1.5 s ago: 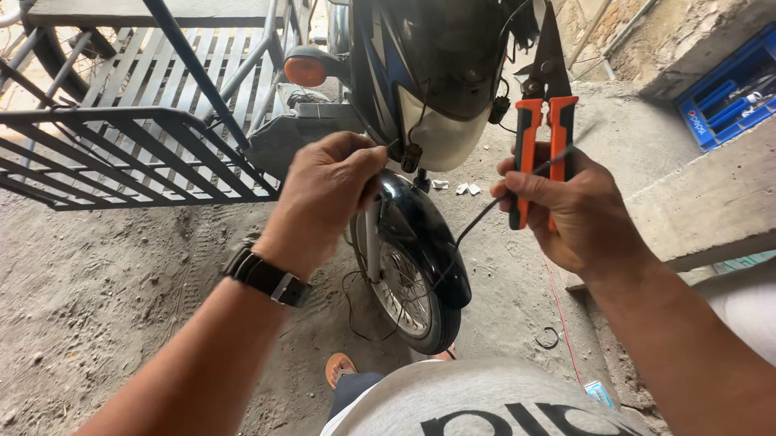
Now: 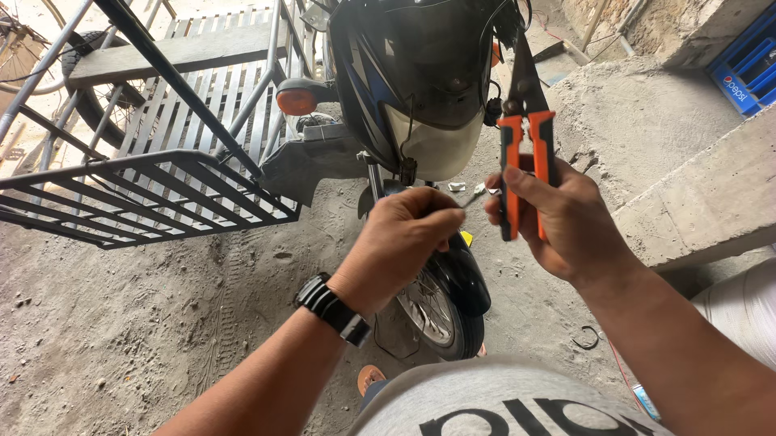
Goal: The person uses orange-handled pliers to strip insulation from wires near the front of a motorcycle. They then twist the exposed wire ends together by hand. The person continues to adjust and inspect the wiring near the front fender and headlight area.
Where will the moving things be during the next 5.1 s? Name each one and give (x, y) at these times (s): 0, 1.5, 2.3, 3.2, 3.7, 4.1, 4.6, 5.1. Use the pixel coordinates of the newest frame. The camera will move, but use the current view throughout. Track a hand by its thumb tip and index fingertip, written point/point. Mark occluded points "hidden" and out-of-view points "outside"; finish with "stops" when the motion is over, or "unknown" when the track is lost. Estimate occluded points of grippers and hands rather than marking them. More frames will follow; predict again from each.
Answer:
orange-handled pliers: (527, 128) (541, 108) (511, 137) (517, 269) (531, 259) (551, 231) (558, 188) (516, 173)
thin black wire: (467, 203) (502, 193) (455, 214) (388, 325) (468, 303) (436, 320) (391, 234) (358, 253)
left hand: (462, 211)/(464, 218) (504, 195)/(495, 198) (451, 194)/(451, 196) (439, 229)/(447, 234) (509, 236)/(521, 257) (488, 180)/(498, 201) (383, 112)/(374, 122) (417, 126)/(395, 134)
right hand: (513, 173)/(507, 163) (519, 182)/(513, 148) (483, 204)/(482, 182) (505, 301)/(494, 293) (503, 307)/(492, 284) (529, 278)/(511, 261) (572, 208)/(528, 205) (484, 207)/(487, 185)

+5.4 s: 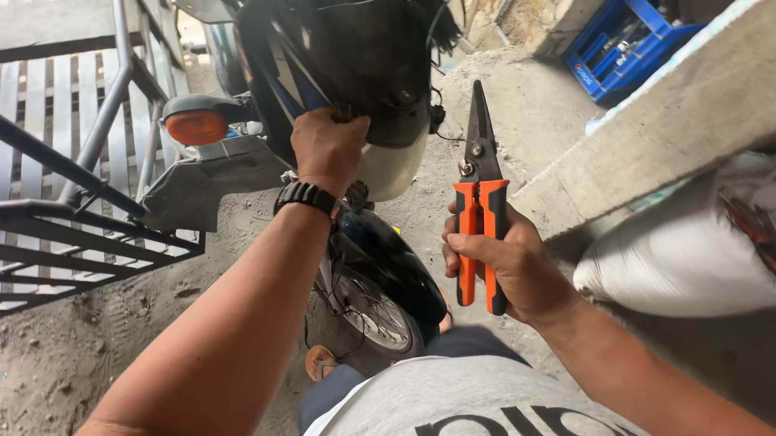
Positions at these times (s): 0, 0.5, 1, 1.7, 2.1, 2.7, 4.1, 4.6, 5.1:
orange-handled pliers: (481, 194) (491, 147) (488, 133) (478, 130) (450, 136) outside (748, 239) (742, 304) (738, 353)
thin black wire: (320, 297) (353, 251) (371, 229) (371, 218) (360, 232) (372, 287) (593, 210) (591, 213) (578, 204)
coil of black wire: (444, 24) (444, 24) (444, 24) (444, 24) (444, 24) outside (708, 226) outside (716, 348)
left hand: (364, 117)/(352, 126) (357, 128)/(348, 141) (351, 130)/(340, 146) (361, 121)/(351, 143) (316, 125)/(329, 129) (380, 140)/(383, 147) (616, 211)/(596, 217) (612, 216)/(588, 220) (602, 204)/(583, 204)
right hand: (456, 241)/(449, 213) (477, 188)/(466, 172) (482, 167)/(470, 162) (475, 162)/(462, 162) (452, 180)/(431, 161) (411, 31)/outside (712, 226)/(724, 227) outside (692, 341)/(707, 346)

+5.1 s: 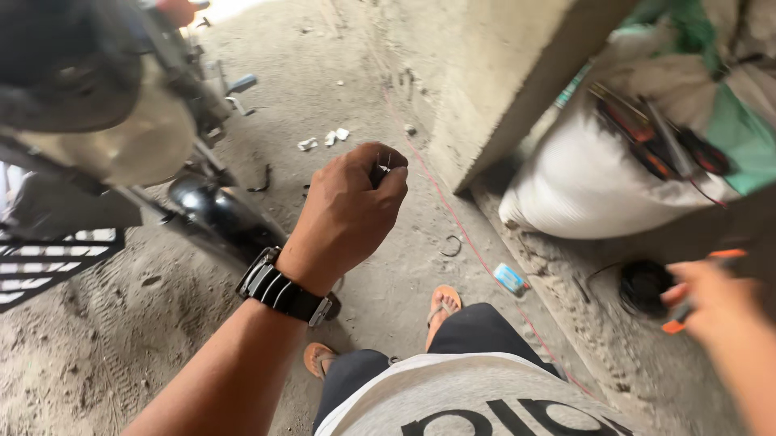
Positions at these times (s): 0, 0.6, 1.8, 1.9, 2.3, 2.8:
orange-handled pliers: (708, 279) (708, 152) hidden hidden hidden hidden
thin black wire: (381, 173) (329, 199) (124, 367) (87, 369) outside (94, 320)
left hand: (400, 169)/(399, 168) (332, 196)/(350, 181) outside outside outside (181, 332)/(194, 332)
right hand: (656, 272)/(675, 275) (668, 173)/(694, 162) (270, 315)/(275, 311) (214, 318)/(215, 320) (70, 357)/(86, 358) outside

